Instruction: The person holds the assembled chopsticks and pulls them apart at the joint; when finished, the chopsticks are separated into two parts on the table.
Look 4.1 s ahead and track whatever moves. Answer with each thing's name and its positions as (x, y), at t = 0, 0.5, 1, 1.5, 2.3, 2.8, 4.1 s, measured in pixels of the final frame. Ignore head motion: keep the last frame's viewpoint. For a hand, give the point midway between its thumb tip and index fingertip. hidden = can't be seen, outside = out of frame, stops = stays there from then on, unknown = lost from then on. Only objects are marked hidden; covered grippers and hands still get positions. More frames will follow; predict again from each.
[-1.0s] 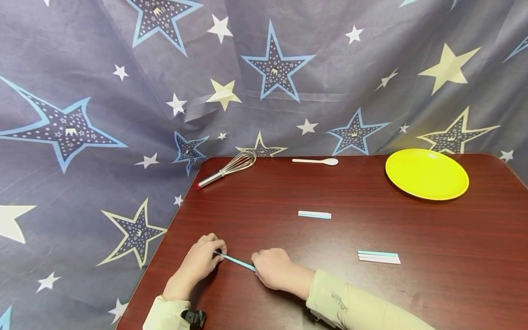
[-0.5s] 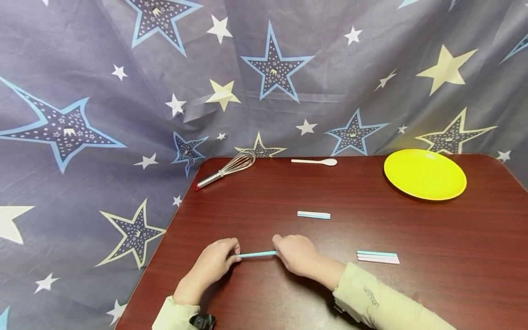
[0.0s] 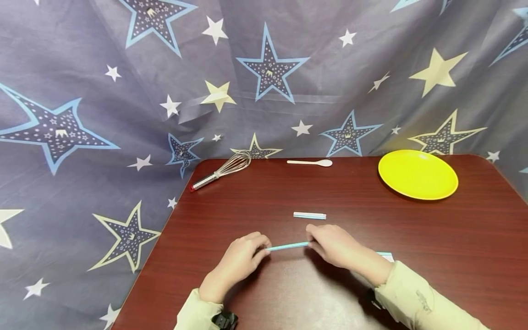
light blue chopstick half: (277, 248) (302, 249) (317, 251) (325, 255) (315, 239) (310, 227) (318, 221)
light blue chopstick half: (301, 244) (329, 249) (339, 251) (338, 255) (357, 243) (365, 242) (363, 248)
left hand: (265, 250) (290, 249) (313, 250) (325, 256) (307, 240) (303, 227) (309, 219)
right hand: (305, 243) (333, 249) (332, 254) (332, 258) (351, 247) (362, 244) (360, 247)

